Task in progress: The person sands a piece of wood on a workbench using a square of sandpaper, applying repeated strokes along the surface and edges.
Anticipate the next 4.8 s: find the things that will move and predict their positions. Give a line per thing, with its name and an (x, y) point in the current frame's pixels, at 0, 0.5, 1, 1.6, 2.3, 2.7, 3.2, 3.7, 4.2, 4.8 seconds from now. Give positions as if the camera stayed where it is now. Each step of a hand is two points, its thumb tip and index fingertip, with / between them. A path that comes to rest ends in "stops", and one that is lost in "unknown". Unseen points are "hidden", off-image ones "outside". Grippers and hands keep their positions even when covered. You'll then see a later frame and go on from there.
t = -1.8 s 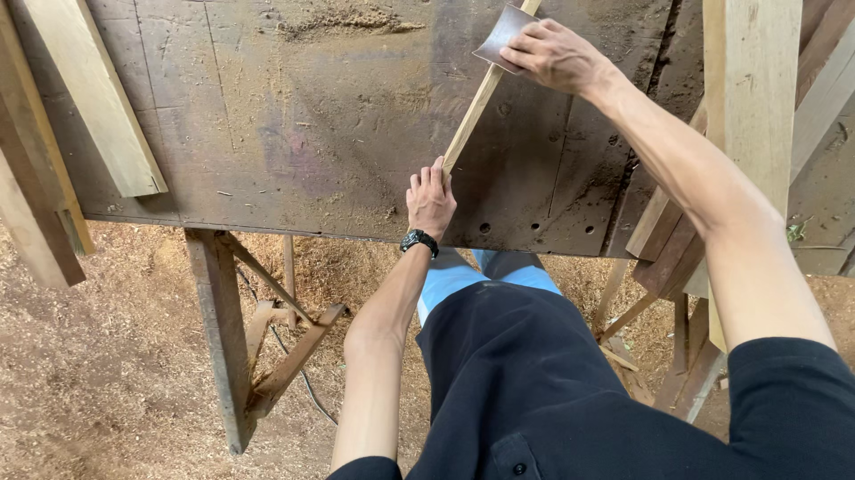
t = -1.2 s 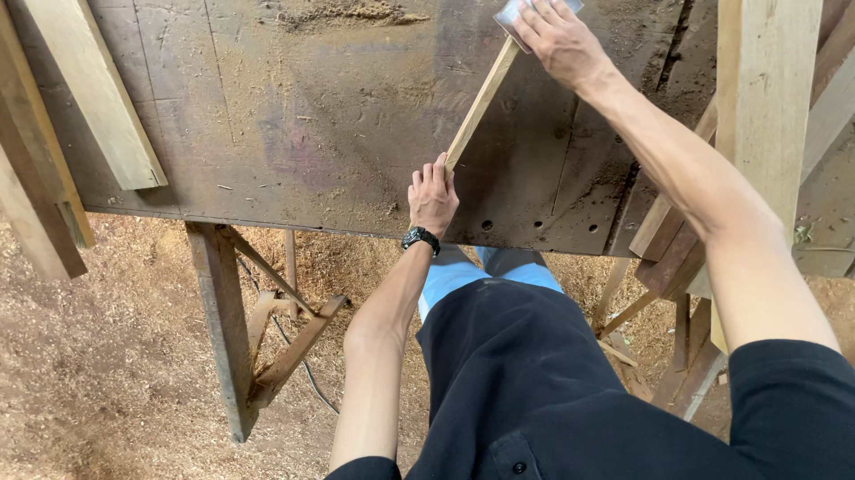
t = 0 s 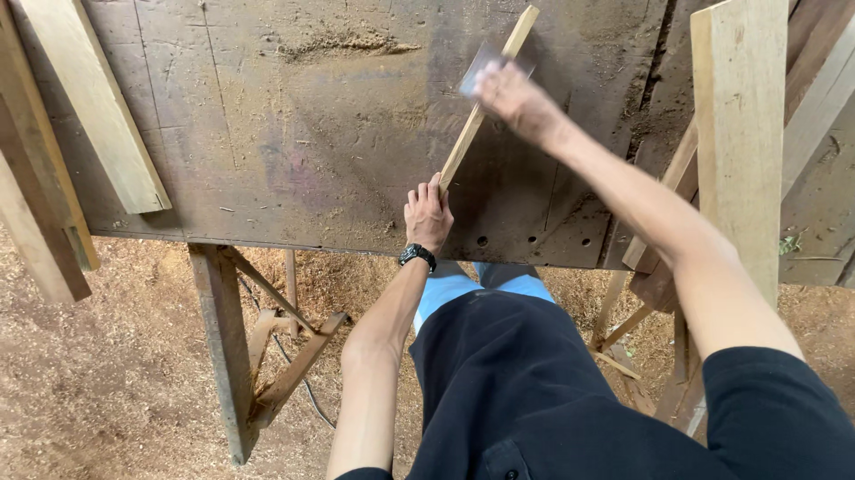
square of brown sandpaper: (493, 75) (491, 91) (475, 121) (492, 74) (494, 68) (511, 48) (519, 33) (520, 23) (490, 75) (513, 41)
right hand: (518, 58)/(503, 39) (496, 98)/(468, 92) (503, 133)/(460, 128) (496, 95)/(470, 82) (503, 90)/(478, 72) (513, 85)/(484, 66) (503, 78)/(490, 49) (512, 59)/(496, 43) (497, 103)/(477, 91) (513, 70)/(489, 51)

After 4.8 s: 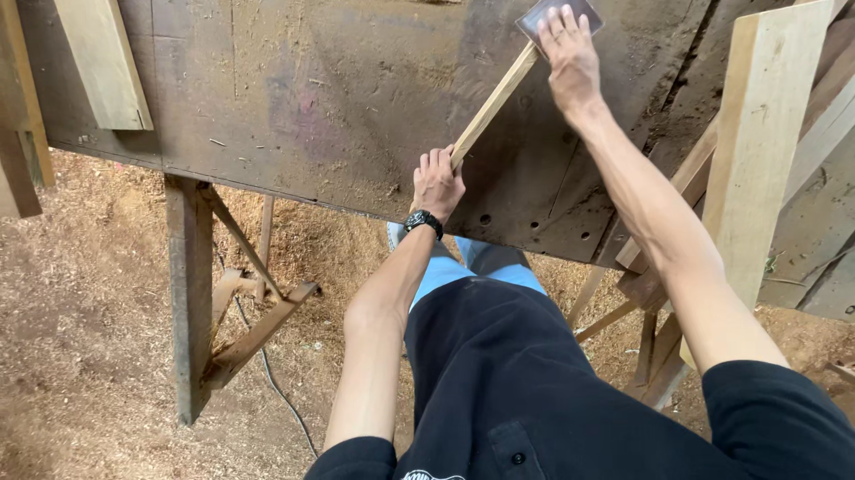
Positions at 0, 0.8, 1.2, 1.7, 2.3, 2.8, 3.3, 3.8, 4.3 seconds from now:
square of brown sandpaper: (558, 23) (505, 89) (532, 45) outside outside outside outside outside outside
right hand: (551, 54)/(533, 28) (545, 57)/(522, 43) (536, 69)/(530, 31) (566, 13)/(565, 9) (574, 17)/outside (565, 23)/outside (569, 15)/outside (567, 31)/(566, 2) (570, 23)/outside

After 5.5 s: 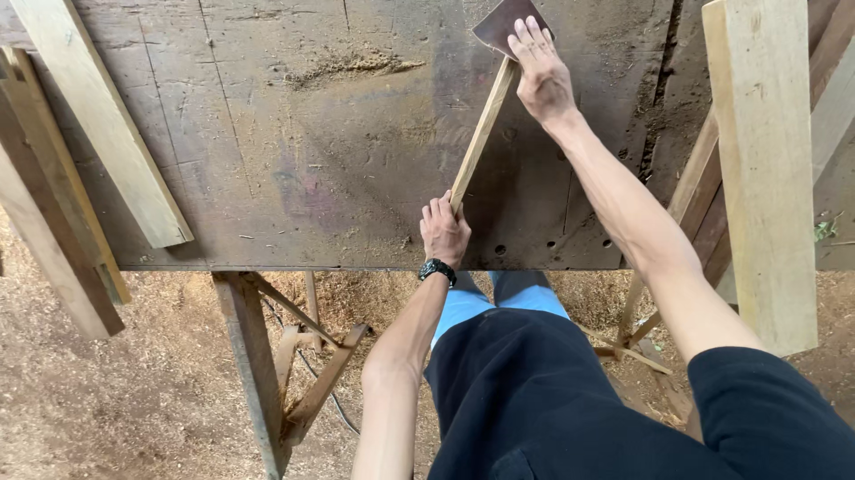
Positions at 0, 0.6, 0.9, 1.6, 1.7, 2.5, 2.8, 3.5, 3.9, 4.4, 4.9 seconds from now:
square of brown sandpaper: (512, 27) (490, 76) (527, 25) (480, 132) (495, 84) (500, 82) (509, 87) (479, 144) (498, 57) (471, 141) (513, 32)
right hand: (523, 69)/(507, 50) (512, 93)/(504, 72) (555, 46)/(535, 32) (500, 133)/(487, 119) (509, 113)/(497, 99) (502, 107)/(494, 88) (500, 111)/(500, 93) (461, 169)/(472, 139) (477, 75)/(489, 50) (455, 164)/(462, 138) (488, 63)/(497, 36)

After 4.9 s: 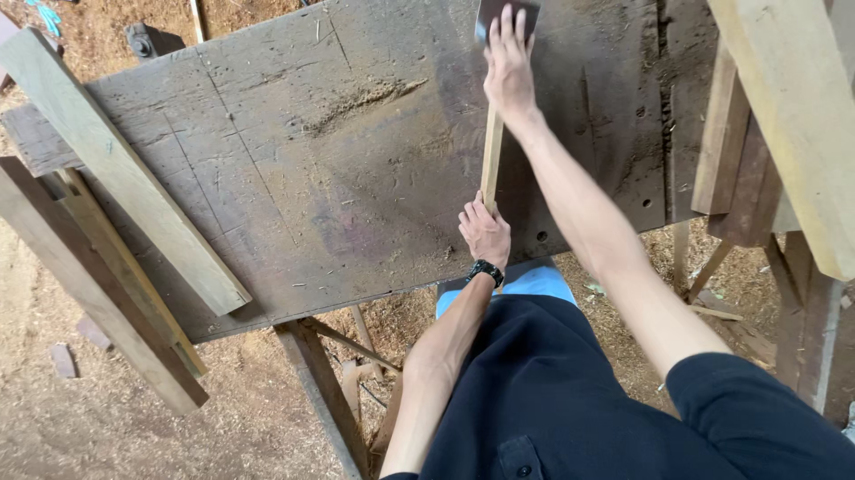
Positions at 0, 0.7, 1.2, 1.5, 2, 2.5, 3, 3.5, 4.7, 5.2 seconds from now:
square of brown sandpaper: (506, 20) (507, 14) (498, 131) outside (507, 72) (510, 122) outside outside (511, 58) (506, 102)
narrow pale wooden strip: (496, 112) (495, 113) (500, 105) (503, 103) (499, 104) (503, 99) (498, 101) (500, 98) (500, 92) (497, 87)
right hand: (490, 57)/(492, 28) (488, 42)/(493, 17) (486, 157)/(490, 131) (505, 18)/outside (503, 90)/(504, 70) (505, 141)/(506, 125) (510, 23)/(510, 0) (513, 9)/outside (511, 75)/(508, 61) (501, 129)/(497, 106)

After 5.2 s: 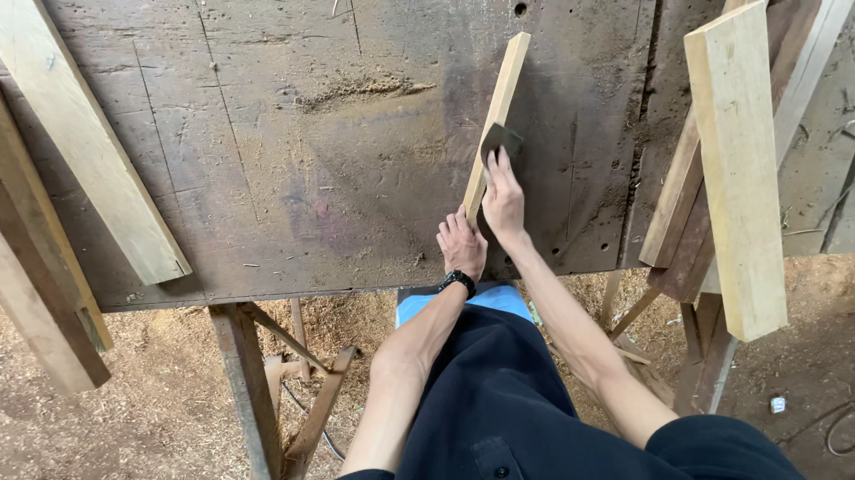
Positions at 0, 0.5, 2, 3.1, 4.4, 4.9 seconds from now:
square of brown sandpaper: (501, 145) (516, 45) (480, 113) (464, 109) (459, 178) (534, 150)
narrow pale wooden strip: (494, 129) (489, 133) (480, 131) (469, 135) (471, 125) (473, 122)
left hand: (474, 227)/(462, 207) (474, 226)/(462, 209) (469, 223)/(455, 206) (463, 216)/(449, 203) stops
right hand: (491, 168)/(493, 147) (500, 72)/(504, 56) (489, 141)/(476, 123) (475, 131)/(458, 138) (479, 192)/(461, 184) (539, 149)/(535, 151)

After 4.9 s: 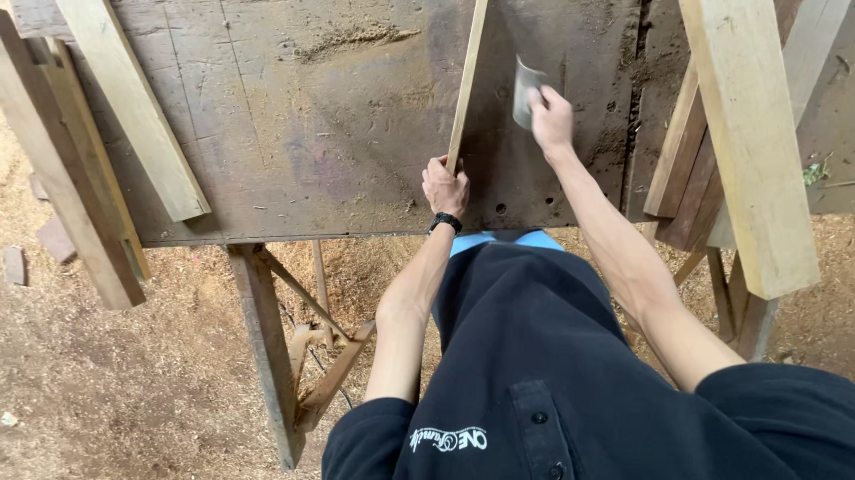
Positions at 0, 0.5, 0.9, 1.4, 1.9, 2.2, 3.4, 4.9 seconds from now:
square of brown sandpaper: (529, 93) (557, 170) (523, 166) (472, 162) (469, 155) (468, 146) (480, 28) (467, 131)
narrow pale wooden strip: (469, 69) (473, 80) (477, 90) (472, 90) (472, 90) (473, 85) (465, 98) (471, 86)
left hand: (459, 160)/(446, 159) (454, 177)/(443, 161) (455, 185)/(446, 167) (465, 188)/(449, 160) (463, 183)/(450, 154) (465, 185)/(454, 168) (458, 190)/(447, 155) (464, 187)/(450, 156)
right hand: (533, 91)/(531, 95) (568, 164)/(560, 165) (520, 177)/(515, 186) (466, 187)/(466, 169) (455, 178)/(458, 158) (451, 172)/(453, 152) (471, 59)/(472, 31) (461, 153)/(457, 132)

